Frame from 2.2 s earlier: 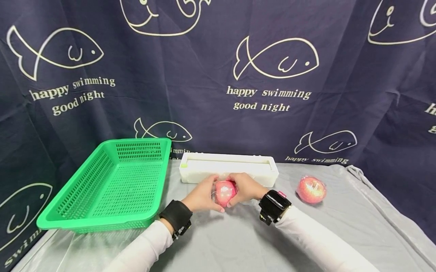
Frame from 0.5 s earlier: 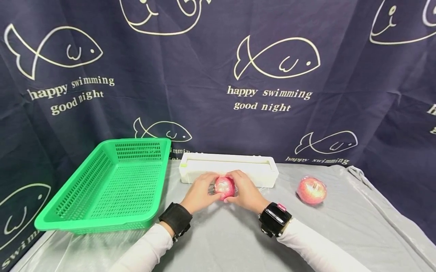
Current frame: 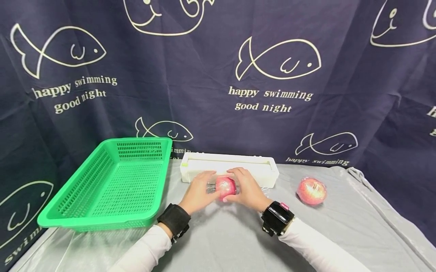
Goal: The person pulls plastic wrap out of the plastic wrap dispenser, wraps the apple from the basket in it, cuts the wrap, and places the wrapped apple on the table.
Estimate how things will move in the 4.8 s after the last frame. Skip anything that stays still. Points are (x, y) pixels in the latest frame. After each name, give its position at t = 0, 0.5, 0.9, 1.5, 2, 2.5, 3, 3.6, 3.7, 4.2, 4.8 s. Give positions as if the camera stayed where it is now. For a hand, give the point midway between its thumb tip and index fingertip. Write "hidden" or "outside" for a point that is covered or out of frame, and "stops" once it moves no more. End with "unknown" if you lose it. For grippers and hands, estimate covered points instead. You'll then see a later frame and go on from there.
sheet of clear plastic wrap: (223, 187) (202, 195) stops
left hand: (222, 181) (192, 161) (191, 164) (188, 164) stops
right hand: (229, 186) (214, 168) (200, 162) (188, 165) (191, 165) (191, 166) (193, 166) (225, 168) (232, 168) (271, 171) (274, 169)

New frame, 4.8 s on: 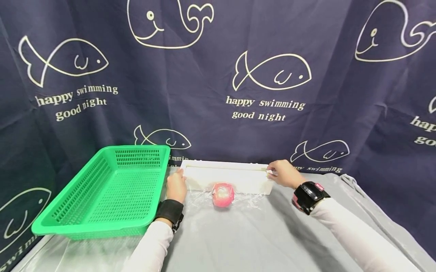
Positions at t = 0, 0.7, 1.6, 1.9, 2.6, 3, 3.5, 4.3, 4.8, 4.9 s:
red apple: (223, 196) (224, 196) (226, 194) (226, 194) (227, 195) (228, 195) (227, 198) (227, 207) (230, 205) (230, 204)
sheet of clear plastic wrap: (223, 198) (215, 197) (224, 193) (223, 194) (224, 195) (225, 195) (225, 198) (219, 209) (224, 206) (227, 204)
left hand: (186, 174) (187, 173) (228, 190) (226, 196) (228, 196) (230, 195) (230, 198) (226, 206) (235, 200) (237, 200)
right hand: (270, 175) (224, 200) (225, 195) (224, 196) (226, 196) (227, 196) (230, 200) (228, 208) (229, 206) (230, 205)

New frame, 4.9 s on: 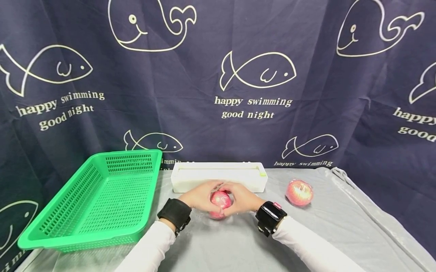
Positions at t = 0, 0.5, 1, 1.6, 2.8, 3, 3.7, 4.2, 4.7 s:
red apple: (220, 204) (221, 201) (220, 202) (219, 206) (217, 194) (216, 195) (215, 198) (217, 199) (219, 201)
sheet of clear plastic wrap: (220, 204) (223, 200) (224, 200) (229, 202) (238, 190) (238, 190) (238, 193) (238, 193) (235, 198)
left hand: (229, 200) (226, 202) (225, 203) (222, 208) (221, 196) (220, 197) (219, 200) (221, 201) (224, 204)
right hand: (223, 205) (223, 200) (223, 197) (237, 193) (260, 187) (263, 187) (262, 187) (260, 186) (254, 188)

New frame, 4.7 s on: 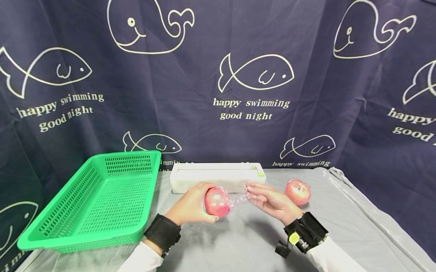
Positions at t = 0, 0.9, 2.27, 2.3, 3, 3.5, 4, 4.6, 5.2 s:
red apple: (217, 202) (221, 204) (217, 208) (217, 208) (217, 205) (220, 204) (221, 205) (228, 201) (237, 189)
sheet of clear plastic wrap: (234, 199) (228, 198) (217, 207) (217, 207) (218, 203) (221, 202) (223, 204) (218, 200) (218, 190)
left hand: (222, 204) (225, 206) (224, 214) (224, 214) (222, 208) (224, 207) (226, 207) (218, 197) (204, 187)
right hand: (252, 189) (233, 191) (218, 214) (218, 214) (223, 193) (229, 193) (225, 200) (233, 195) (244, 184)

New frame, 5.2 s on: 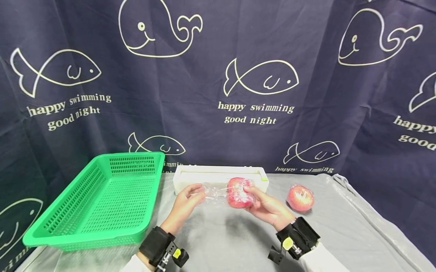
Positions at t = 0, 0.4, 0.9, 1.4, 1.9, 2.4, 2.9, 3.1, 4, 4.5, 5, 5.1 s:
red apple: (240, 193) (241, 194) (239, 197) (233, 200) (229, 206) (227, 207) (234, 205) (234, 206) (230, 206) (229, 206) (226, 208) (221, 209)
sheet of clear plastic wrap: (221, 193) (222, 194) (220, 195) (224, 199) (227, 205) (226, 207) (231, 205) (232, 206) (229, 206) (228, 207) (226, 208) (221, 209)
left hand: (207, 190) (206, 193) (207, 194) (219, 199) (224, 205) (223, 208) (226, 211) (225, 211) (228, 207) stops
right hand: (247, 188) (249, 189) (246, 191) (240, 194) (232, 203) (230, 206) (239, 203) (240, 203) (232, 203) stops

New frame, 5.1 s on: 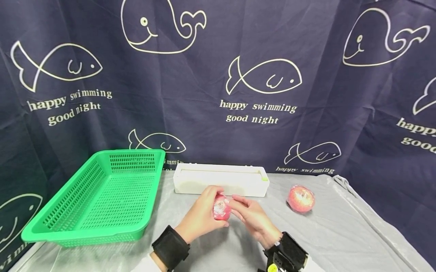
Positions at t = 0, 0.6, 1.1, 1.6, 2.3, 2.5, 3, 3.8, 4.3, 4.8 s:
red apple: (221, 208) (218, 197) (221, 197) (227, 195) (223, 198) (222, 202) (224, 205) (232, 203) (268, 193) hidden
sheet of clear plastic wrap: (221, 208) (218, 197) (221, 197) (224, 195) (220, 198) (221, 202) (223, 205) (231, 203) (266, 193) hidden
left hand: (230, 208) (226, 198) (230, 197) (226, 194) (227, 200) (229, 204) (233, 207) (239, 206) (227, 201) unknown
right hand: (231, 201) (227, 199) (225, 202) (231, 197) (228, 200) (227, 205) (229, 208) (237, 202) (273, 194) unknown

